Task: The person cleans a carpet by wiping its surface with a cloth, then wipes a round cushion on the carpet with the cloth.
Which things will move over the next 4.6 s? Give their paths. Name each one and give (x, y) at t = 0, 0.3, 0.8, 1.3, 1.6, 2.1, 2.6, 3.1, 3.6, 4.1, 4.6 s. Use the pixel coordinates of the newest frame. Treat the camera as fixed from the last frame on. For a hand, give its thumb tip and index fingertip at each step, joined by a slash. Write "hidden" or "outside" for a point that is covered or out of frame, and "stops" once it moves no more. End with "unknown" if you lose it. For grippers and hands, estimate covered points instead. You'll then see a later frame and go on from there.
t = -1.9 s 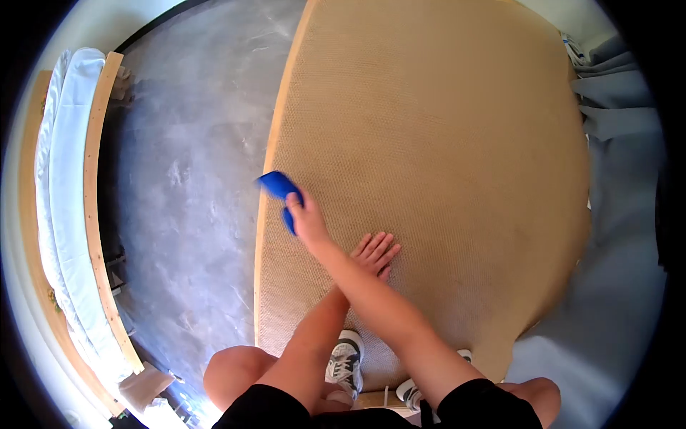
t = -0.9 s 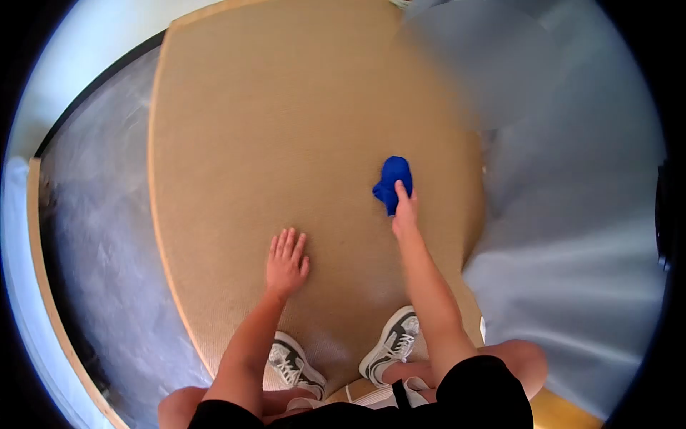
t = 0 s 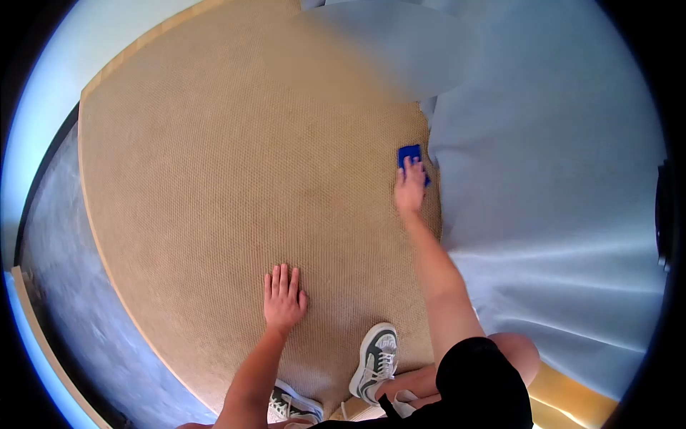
blue cloth: (412, 163) (342, 180) (433, 154) (399, 168) (321, 195) (364, 179) (318, 202) (286, 217) (268, 231) (210, 258) (200, 262)
left hand: (302, 293)/(293, 269) (301, 292)/(293, 269) (301, 292)/(292, 268) (301, 293)/(292, 268) (301, 292)/(293, 268) (293, 309)/(287, 287) (265, 316)/(259, 295) (260, 317)/(252, 294) (252, 327)/(245, 306) unknown
right hand: (398, 171)/(407, 158) (338, 193)/(343, 178) (436, 157)/(443, 147) (388, 181)/(392, 163) (323, 208)/(322, 192) (352, 195)/(355, 178) (327, 202)/(335, 196) (277, 239)/(275, 221) (263, 238)/(269, 219) (212, 283)/(201, 265) (202, 271)/(200, 255)

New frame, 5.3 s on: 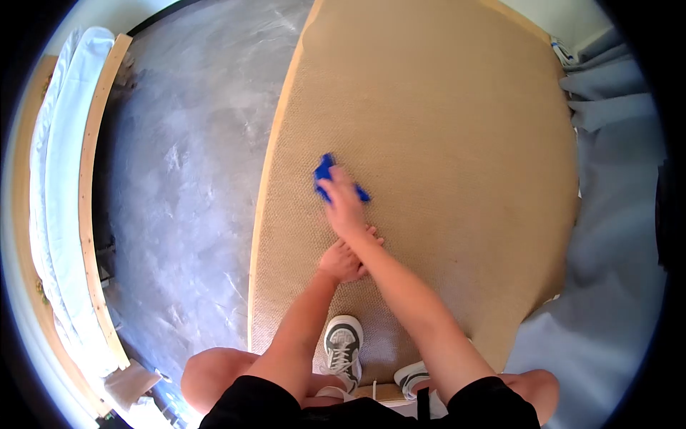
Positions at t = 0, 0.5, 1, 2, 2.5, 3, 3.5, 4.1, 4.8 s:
blue cloth: (332, 178) (289, 178) (387, 206) (563, 274) (553, 266) (519, 251) (564, 272) (546, 258) (500, 241)
left hand: (369, 263)/(376, 238) (371, 259)/(382, 238) (363, 264)/(372, 243) (432, 294)/(447, 278) (433, 294)/(446, 278) (436, 295)/(451, 279) (434, 294)/(449, 277) (437, 296)/(452, 279) (413, 306)/(429, 290)
right hand: (327, 201)/(325, 183) (281, 198)/(276, 190) (389, 216)/(393, 198) (557, 278)/(569, 272) (542, 272)/(552, 261) (507, 260)/(520, 246) (559, 274)/(566, 267) (540, 264)/(546, 257) (499, 254)/(505, 241)

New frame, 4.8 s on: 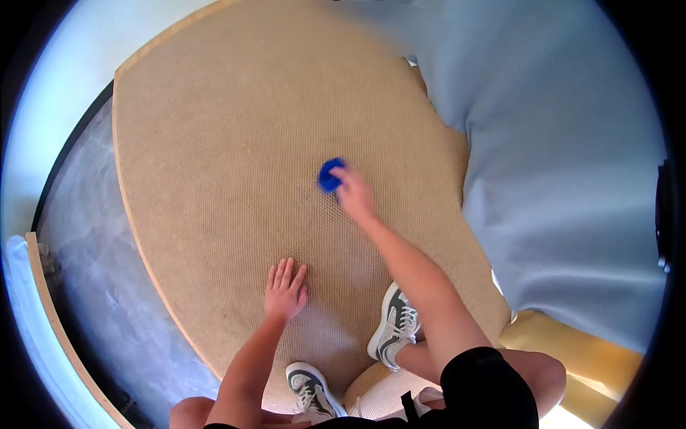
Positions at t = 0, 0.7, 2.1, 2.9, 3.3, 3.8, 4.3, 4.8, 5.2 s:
blue cloth: (332, 175) (322, 189) (285, 198) (287, 193) (246, 219) (239, 221) (247, 205) (181, 263) (197, 239)
left hand: (305, 289)/(304, 266) (302, 288)/(301, 267) (303, 290)/(301, 268) (260, 295)/(251, 274) stops
right hand: (344, 185)/(339, 170) (329, 198)/(321, 183) (284, 218)/(278, 199) (286, 215)/(281, 193) (257, 231)/(250, 214) (242, 239)/(232, 223) (247, 223)/(241, 204) (189, 273)/(175, 262) (199, 256)/(189, 241)

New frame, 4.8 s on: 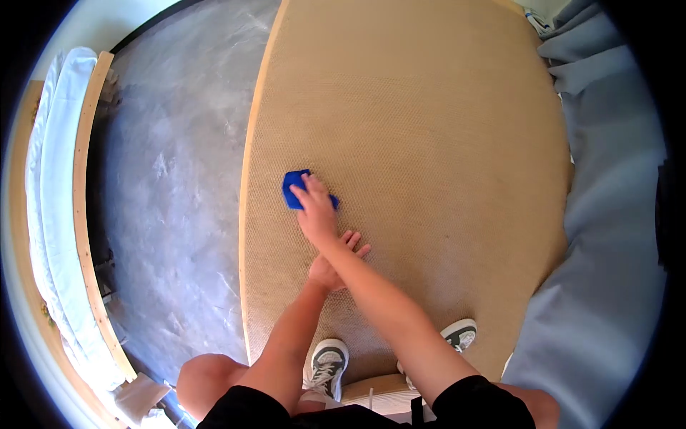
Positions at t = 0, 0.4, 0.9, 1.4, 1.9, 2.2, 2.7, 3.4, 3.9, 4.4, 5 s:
blue cloth: (302, 190) (338, 179) (321, 172) (229, 228) (310, 190) (221, 226) (236, 239) (508, 301) (528, 285) (564, 237) (549, 234)
left hand: (360, 270)/(365, 245) (360, 272)/(365, 247) (359, 268)/(367, 244) (356, 269)/(364, 245) (359, 269)/(366, 246) (359, 269)/(368, 246) (358, 269)/(367, 246) (453, 281)/(458, 255) (434, 298)/(442, 276) stops
right hand: (304, 205)/(298, 185) (326, 196)/(327, 174) (308, 192)/(308, 171) (232, 233)/(221, 222) (296, 203)/(295, 187) (235, 229)/(226, 215) (239, 238)/(230, 232) (510, 298)/(515, 287) (532, 282)/(537, 278) (560, 246)/(571, 236) (542, 243)/(553, 232)

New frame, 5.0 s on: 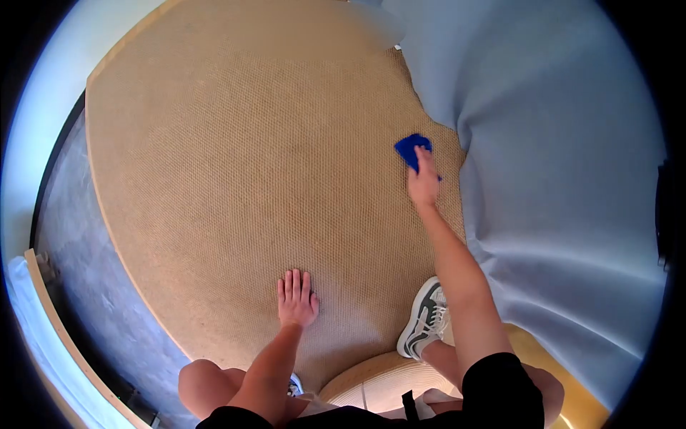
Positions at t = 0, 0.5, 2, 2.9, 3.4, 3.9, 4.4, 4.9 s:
blue cloth: (415, 151) (410, 133) (379, 123) (402, 177) (367, 199) (319, 204) (314, 210) (239, 247)
left hand: (313, 296)/(304, 274) (314, 295)/(306, 273) (314, 296)/(305, 273) (314, 295)/(306, 272) (314, 294)/(306, 272) (313, 294)/(305, 272) (305, 292)/(298, 269) (242, 302)/(228, 283)
right hand: (412, 167)/(418, 146) (405, 145)/(414, 131) (374, 130)/(382, 116) (391, 190)/(399, 174) (375, 195)/(380, 187) (322, 219)/(320, 199) (314, 210)/(321, 192) (247, 255)/(242, 235)

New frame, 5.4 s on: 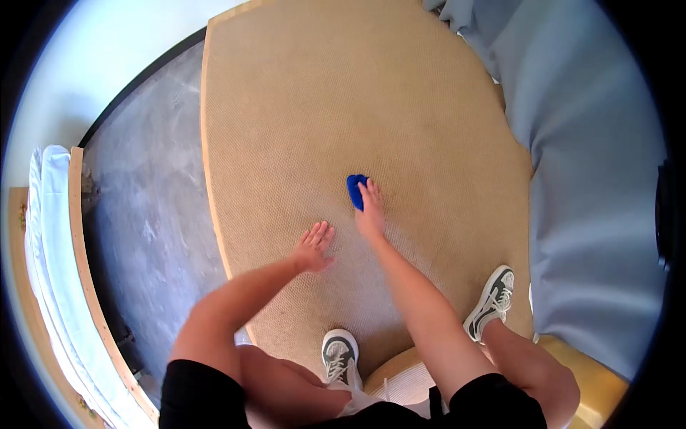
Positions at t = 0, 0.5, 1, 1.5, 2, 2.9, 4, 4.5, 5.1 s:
blue cloth: (357, 191) (355, 193) (310, 203) (374, 189) (328, 196) (291, 205) (262, 210) (214, 230) (206, 252)
left hand: (333, 257)/(330, 227) (375, 216)/(374, 191) (327, 216)/(323, 203) (381, 213)/(384, 199) (339, 214)/(338, 202) (305, 221)/(301, 209) (275, 222)/(270, 212) (228, 230)/(221, 224) (207, 248)/(202, 244)
right hand: (360, 205)/(365, 181) (379, 230)/(391, 201) (375, 231)/(383, 211) (375, 234)/(390, 214) unknown

